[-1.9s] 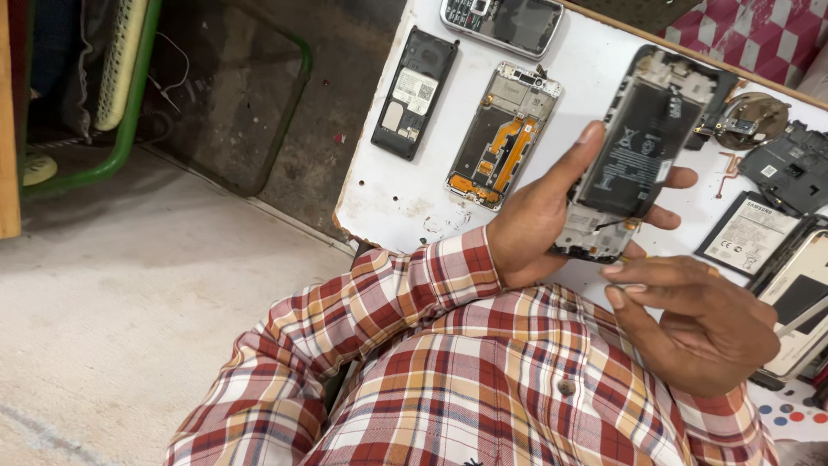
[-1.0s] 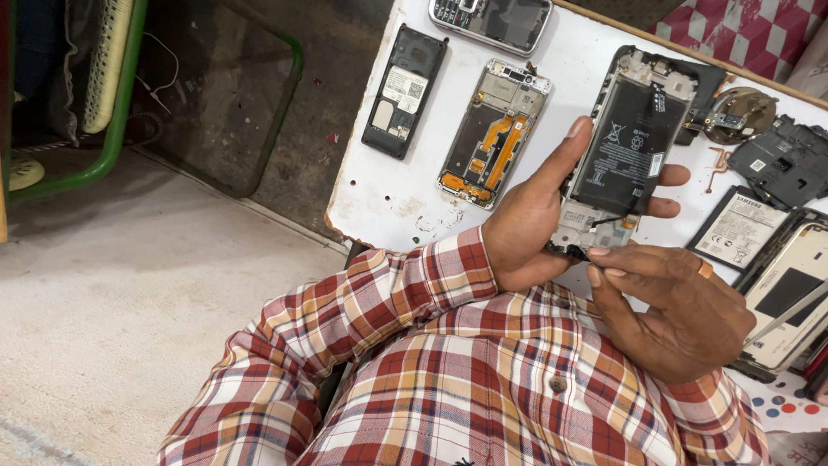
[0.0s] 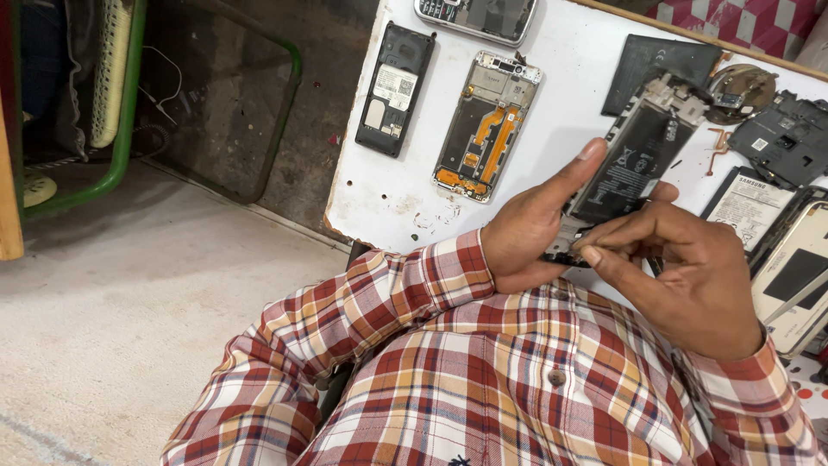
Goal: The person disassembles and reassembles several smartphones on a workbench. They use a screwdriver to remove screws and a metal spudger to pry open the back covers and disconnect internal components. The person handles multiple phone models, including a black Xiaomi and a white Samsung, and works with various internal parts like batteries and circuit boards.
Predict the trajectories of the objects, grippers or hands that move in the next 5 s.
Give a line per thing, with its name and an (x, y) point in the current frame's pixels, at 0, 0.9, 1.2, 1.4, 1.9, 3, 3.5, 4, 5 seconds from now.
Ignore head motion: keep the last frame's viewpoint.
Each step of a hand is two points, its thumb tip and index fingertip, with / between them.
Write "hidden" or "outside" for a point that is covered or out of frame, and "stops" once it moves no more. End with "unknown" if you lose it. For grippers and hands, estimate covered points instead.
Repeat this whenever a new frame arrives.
opened Xiaomi smartphone with black battery: (625, 168) (609, 154) (559, 134) (542, 136) (533, 130) (550, 135) (538, 141) (534, 142) (541, 146)
blue back cover with white and black inner side: hidden hidden hidden outside outside outside outside outside (663, 239)
left hand: (587, 146)/(665, 175) (555, 119)/(640, 131) (502, 109)/(585, 112) (491, 118)/(569, 105) (483, 110)/(561, 97) (504, 118)/(569, 107) (501, 119)/(557, 111) (497, 119)/(553, 112) (517, 129)/(563, 117)
right hand: (594, 259)/(599, 248) (648, 260)/(673, 257) outside outside outside (738, 285)/(795, 266) outside outside (646, 263)/(694, 224)

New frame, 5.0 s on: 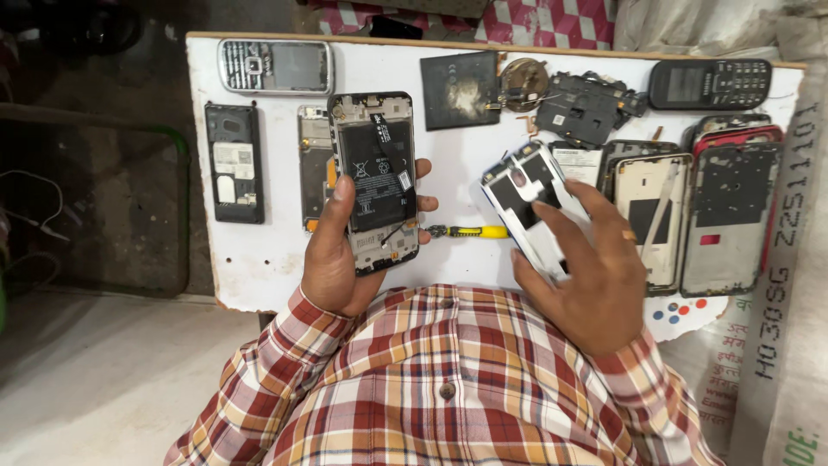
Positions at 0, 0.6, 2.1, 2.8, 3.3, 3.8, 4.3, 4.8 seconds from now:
opened Xiaomi smartphone with black battery: (376, 180) (367, 177) (349, 172) (353, 172) (356, 173) stops
blue back cover with white and black inner side: (541, 217) (549, 214) (566, 204) (651, 209) (651, 209) (651, 209) (650, 218) (736, 195)
pink phone back cover: hidden hidden hidden hidden hidden hidden (595, 208) (636, 228)
flat metal spudger: (657, 217) (663, 219) (426, 277) stops
left hand: (339, 177)/(394, 144) (332, 175)/(387, 145) (315, 178)/(365, 138) (319, 174)/(367, 137) (323, 174)/(371, 137) (323, 176)/(372, 139) (325, 174)/(373, 139) (330, 174)/(376, 139)
right hand: (521, 252)/(545, 205) (656, 237)/(680, 250) (572, 228)/(585, 203) (682, 235)/(716, 214) (716, 221)/(780, 180) (586, 260)/(691, 202) (612, 254)/(694, 209) (637, 254)/(732, 200)

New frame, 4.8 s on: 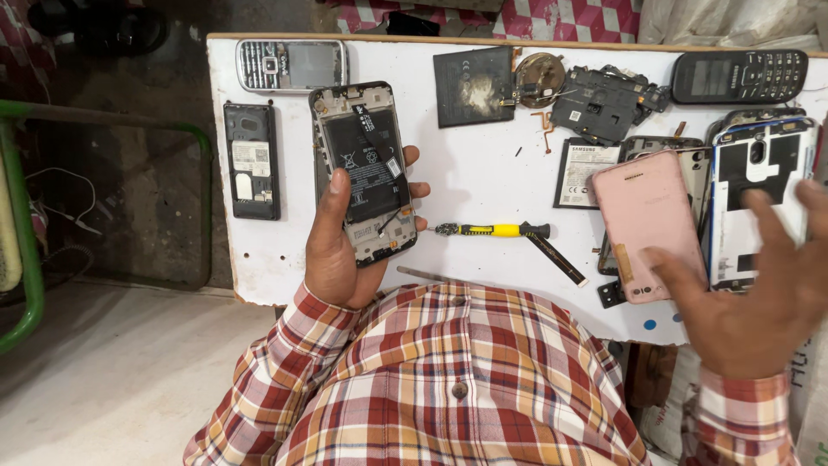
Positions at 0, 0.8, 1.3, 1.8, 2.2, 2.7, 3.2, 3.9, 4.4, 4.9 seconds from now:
opened Xiaomi smartphone with black battery: (365, 171) (362, 175) (365, 176) (364, 173) (365, 172) (374, 175) (367, 172) (369, 176) (376, 173) (381, 179)
blue back cover with white and black inner side: (759, 197) (759, 197) (759, 197) (759, 197) (749, 206) (767, 183) (767, 183) (746, 215) (751, 211) (717, 255)
pink phone back cover: (649, 225) (663, 211) (650, 206) (650, 206) (650, 206) (650, 206) (660, 215) (664, 223) stops
right hand: (651, 252)/(752, 196) (645, 247)/(670, 261) (616, 262)/(679, 240) (631, 289)/(689, 245) (709, 251)/(790, 212) (590, 271)/(651, 179) (610, 220)/(656, 156) (703, 227)/(800, 178) (732, 223)/(718, 211) (486, 253)/(486, 229)

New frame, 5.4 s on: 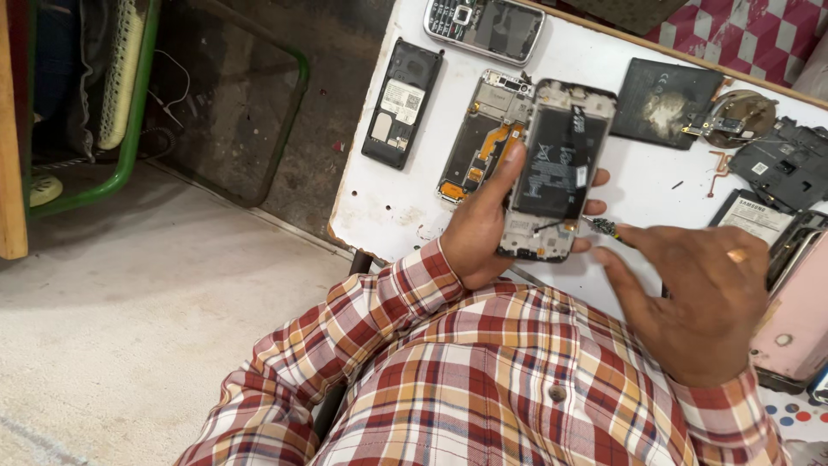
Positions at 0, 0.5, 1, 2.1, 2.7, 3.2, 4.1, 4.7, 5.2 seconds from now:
opened Xiaomi smartphone with black battery: (558, 170) (574, 187) (589, 197) (589, 214) (589, 189) (595, 193) (588, 225) (588, 184) (596, 165)
left hand: (511, 149)/(579, 143) (530, 159)/(601, 162) (536, 167)/(613, 187) (482, 142)/(596, 195) (521, 155)/(609, 183) (536, 182)/(601, 199) (523, 85)/(619, 130) (545, 193)/(567, 123) (540, 180)/(544, 138)
right hand: (601, 256)/(627, 236) (616, 248)/(666, 215) (668, 227)/(664, 226) (605, 269)/(609, 270) (589, 275)/(608, 254) (607, 254)/(613, 247) (660, 229)/(692, 155) (605, 250)/(581, 193) (566, 241)/(596, 191)

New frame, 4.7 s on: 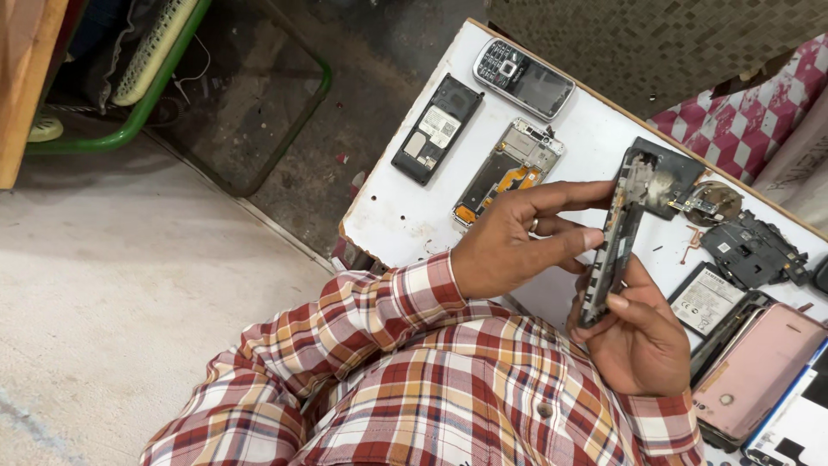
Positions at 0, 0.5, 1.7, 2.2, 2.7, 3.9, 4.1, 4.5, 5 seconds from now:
opened Xiaomi smartphone with black battery: (616, 239) (628, 225) (618, 227) (613, 233) (627, 271) (614, 228) (608, 227) (611, 226) (621, 224)
left hand: (591, 238)/(612, 185) (586, 227)/(591, 192) (573, 209)/(573, 206) (595, 238)/(588, 224) (609, 280)/(616, 251) (583, 225)/(588, 190) (583, 222)/(584, 185) (581, 236)/(589, 177) (588, 281)/(603, 172)
right hand: (615, 299)/(598, 247) (584, 285)/(615, 247) (581, 288)/(608, 252) (587, 293)/(603, 239) (606, 308)/(605, 236) (583, 286)/(597, 244) (585, 292)/(591, 244) (581, 293)/(589, 243) (596, 293)/(600, 249)

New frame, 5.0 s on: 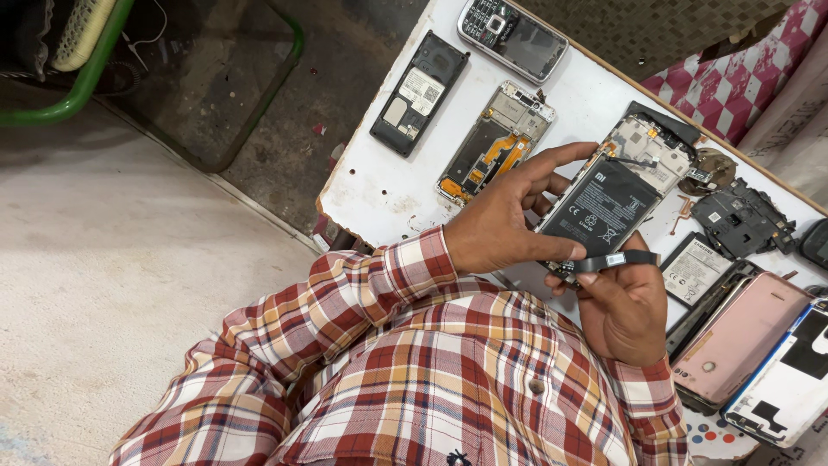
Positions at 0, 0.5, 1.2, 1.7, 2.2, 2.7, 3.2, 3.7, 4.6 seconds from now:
opened Xiaomi smartphone with black battery: (613, 198) (626, 199) (634, 201) (627, 200) (655, 194) (606, 204) (603, 208) (601, 219) (584, 228)
left hand: (579, 259)/(597, 143) (562, 276)/(610, 144) (561, 254)/(603, 156) (587, 194)/(599, 138) (564, 206)/(597, 164) (588, 226)/(594, 183) (592, 227)/(578, 209) (593, 222)/(565, 218) (577, 185)/(586, 147)
right hand: (585, 270)/(589, 224) (584, 269)/(599, 216) (581, 265)/(602, 216) (579, 267)/(599, 220) (616, 257)/(626, 211) (572, 274)/(583, 224) (569, 275)/(591, 224) (568, 272)/(598, 227) (560, 279)/(583, 234)

